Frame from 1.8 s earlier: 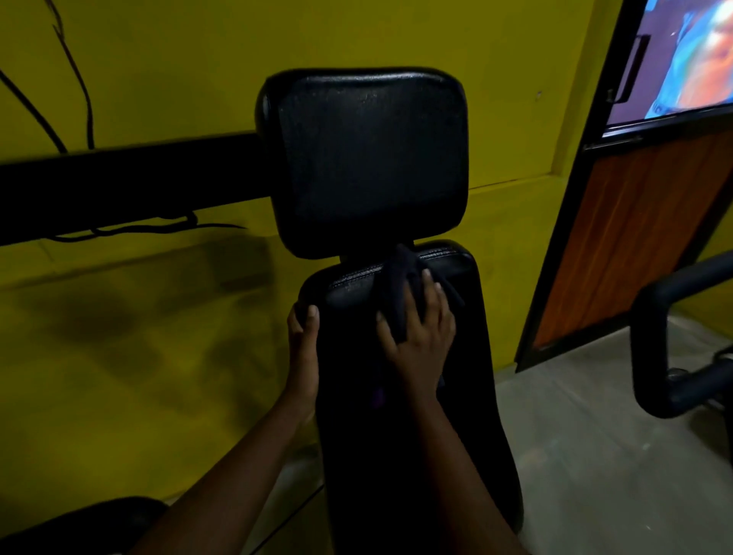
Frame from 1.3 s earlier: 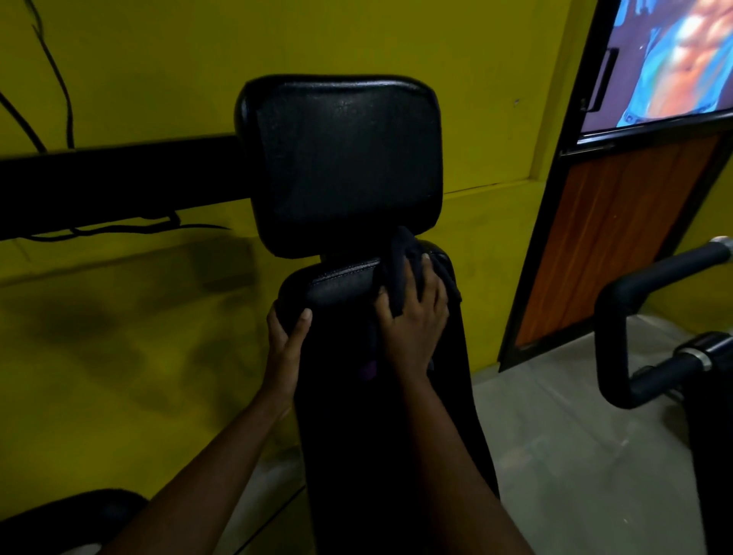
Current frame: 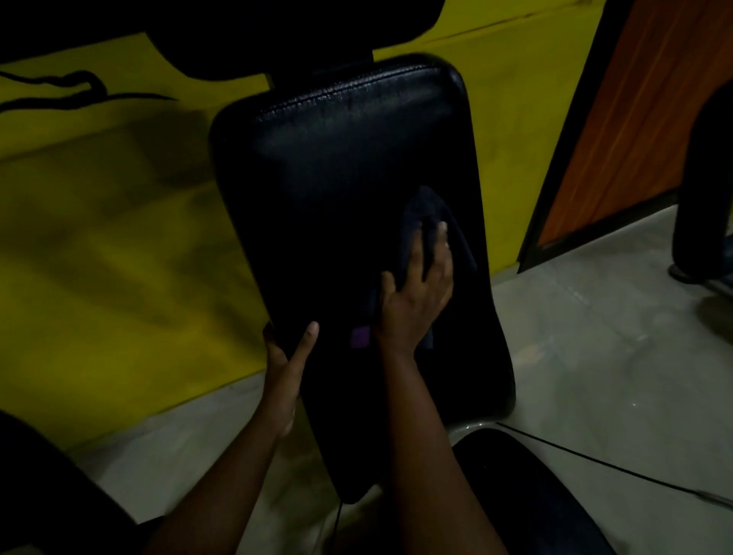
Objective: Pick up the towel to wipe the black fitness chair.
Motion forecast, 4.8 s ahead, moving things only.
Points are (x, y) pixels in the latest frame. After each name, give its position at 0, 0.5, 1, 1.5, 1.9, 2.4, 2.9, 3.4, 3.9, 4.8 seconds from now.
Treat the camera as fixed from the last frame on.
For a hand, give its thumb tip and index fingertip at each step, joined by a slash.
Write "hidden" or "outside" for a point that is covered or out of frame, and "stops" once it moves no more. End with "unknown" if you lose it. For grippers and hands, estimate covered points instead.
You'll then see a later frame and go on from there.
dark navy towel with purple patch: (415, 263) (446, 412) (411, 406) (370, 459) (350, 517) outside outside outside (463, 476) (506, 509)
left hand: (322, 332)/(293, 307) (338, 392)/(317, 355) (345, 405)/(316, 367) (344, 421)/(313, 389) (298, 465)/(285, 441) outside outside outside (392, 515)/(377, 531) (388, 515)/(377, 528)
right hand: (392, 265)/(428, 235) (460, 404)/(483, 404) (389, 413)/(419, 384) (379, 449)/(405, 443) (334, 517)/(367, 458) outside outside outside (425, 486)/(419, 452) (449, 505)/(449, 470)

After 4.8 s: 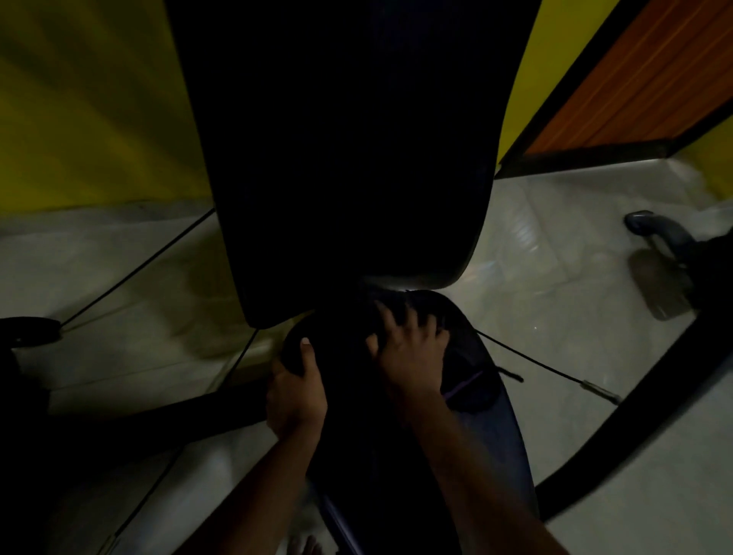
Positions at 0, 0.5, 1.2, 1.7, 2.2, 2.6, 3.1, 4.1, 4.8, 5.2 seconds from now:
dark navy towel with purple patch: (426, 355) (451, 474) (500, 515) (468, 335) (468, 332) (529, 457) (523, 448) (412, 540) (340, 397) (345, 346)
left hand: (297, 341)/(282, 354) (350, 456)/(314, 411) (421, 440)/(406, 387) (421, 432)/(406, 383) (416, 430)/(405, 380) (419, 435)/(406, 382) (440, 495)/(440, 434) (305, 510)/(319, 485) (295, 459)/(307, 448) (299, 456)/(306, 449)
right hand: (368, 341)/(377, 313) (383, 484)/(406, 432) (461, 511)/(470, 452) (425, 323)/(417, 296) (460, 324)/(462, 298) (533, 463)/(523, 409) (520, 430)/(529, 404) outside/(330, 525) (281, 436)/(269, 393) (306, 346)/(299, 308)

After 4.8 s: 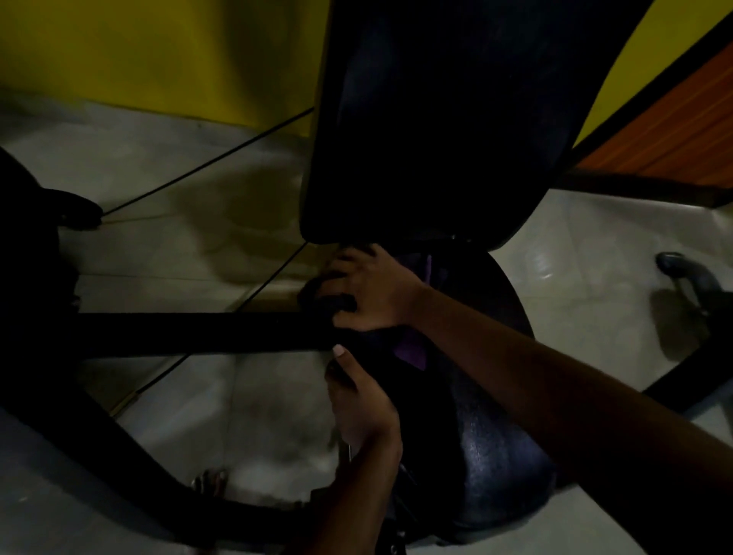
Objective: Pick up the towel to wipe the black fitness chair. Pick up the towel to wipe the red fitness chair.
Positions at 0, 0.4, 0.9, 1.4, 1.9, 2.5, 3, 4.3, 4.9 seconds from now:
dark navy towel with purple patch: (384, 307) (390, 272) (462, 360) (471, 372) outside hidden hidden hidden hidden
left hand: (333, 348)/(337, 352) (336, 349)/(335, 354) (337, 344)/(339, 361) (346, 341)/(341, 359) outside/(284, 482) unknown
right hand: (327, 321)/(315, 292) (356, 260)/(355, 226) (418, 356)/(414, 315) (428, 352)/(432, 312) outside/(503, 537) unknown

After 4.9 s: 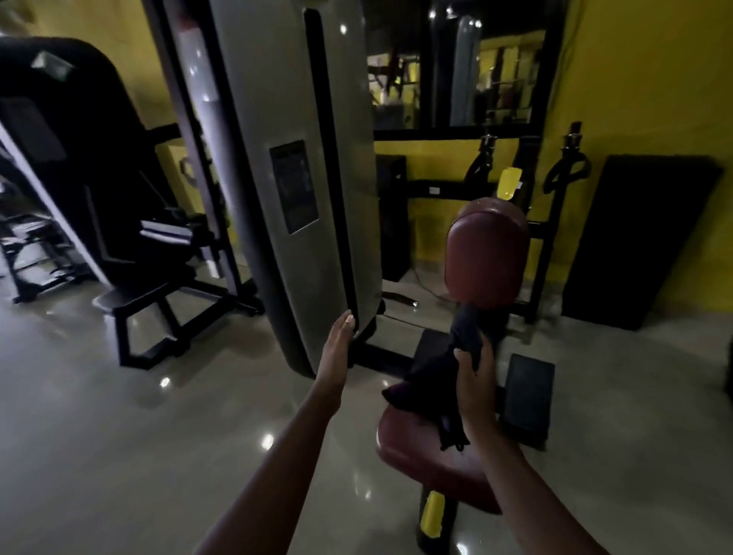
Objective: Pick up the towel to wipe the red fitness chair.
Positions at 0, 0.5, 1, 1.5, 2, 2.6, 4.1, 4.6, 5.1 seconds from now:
dark navy towel with purple patch: (444, 378) (424, 313) (432, 278) (464, 242) (494, 288) (439, 250) (489, 302) (450, 292) (414, 284)
left hand: (352, 319)/(354, 310) (404, 244)/(412, 240) (456, 207)/(480, 208) (442, 210)/(483, 204) (443, 228)/(471, 202) (443, 210)/(479, 205) (460, 243)/(473, 205) unknown
right hand: (454, 345)/(470, 324) (437, 295)/(465, 290) (439, 266)/(474, 283) (471, 231)/(506, 243) (513, 272)/(537, 282) (443, 242)/(471, 241) (510, 281)/(525, 292) unknown

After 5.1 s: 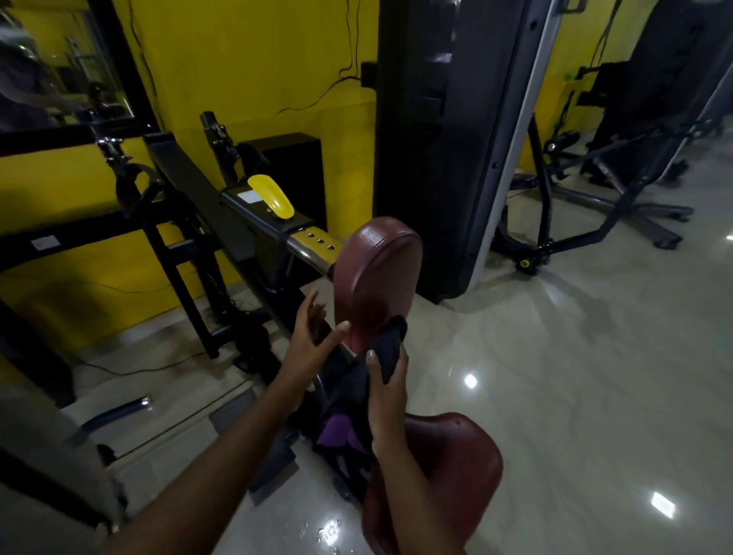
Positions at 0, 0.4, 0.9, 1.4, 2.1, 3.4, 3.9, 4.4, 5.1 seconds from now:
dark navy towel with purple patch: (361, 383) (342, 384) (357, 283) (357, 324) (353, 354) hidden (394, 295) (368, 360) (437, 454)
left hand: (347, 325)/(321, 298) (341, 337)/(333, 323) (357, 249)/(310, 243) (340, 291)/(322, 295) (326, 328)/(326, 332) unknown
right hand: (364, 351)/(386, 333) (340, 354)/(329, 341) (351, 226)/(346, 227) (351, 234)/(352, 243) (349, 233)/(345, 240) unknown

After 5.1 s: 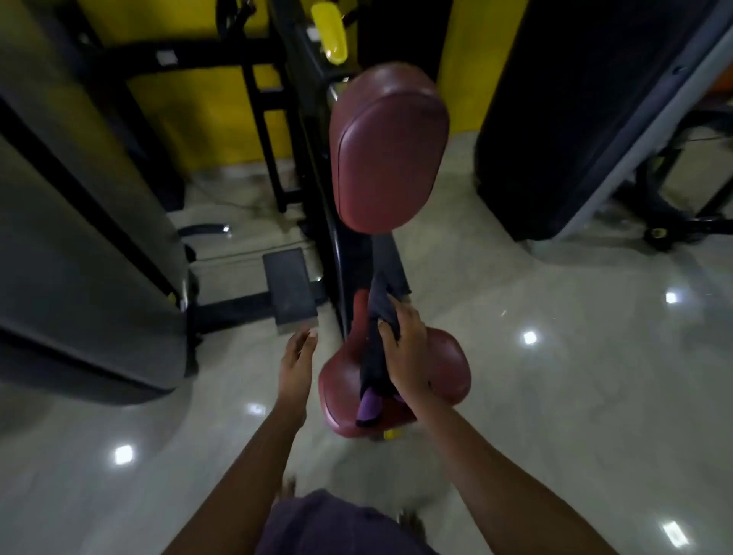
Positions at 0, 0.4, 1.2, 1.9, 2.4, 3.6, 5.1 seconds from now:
dark navy towel with purple patch: (380, 343) (368, 410) (370, 364) (375, 330) (377, 310) (431, 344) (381, 420)
left hand: (315, 335)/(312, 327) (301, 396)/(298, 394) (311, 380)/(320, 380) (328, 358)/(327, 360) (352, 337)/(347, 346) (371, 344)/(349, 335) (367, 346)/(346, 340)
right hand: (380, 317)/(387, 298) (334, 434)/(327, 402) (339, 384)/(326, 369) (348, 347)/(346, 336) (349, 327)/(350, 320) (397, 310)/(410, 317) (392, 407)/(412, 425)

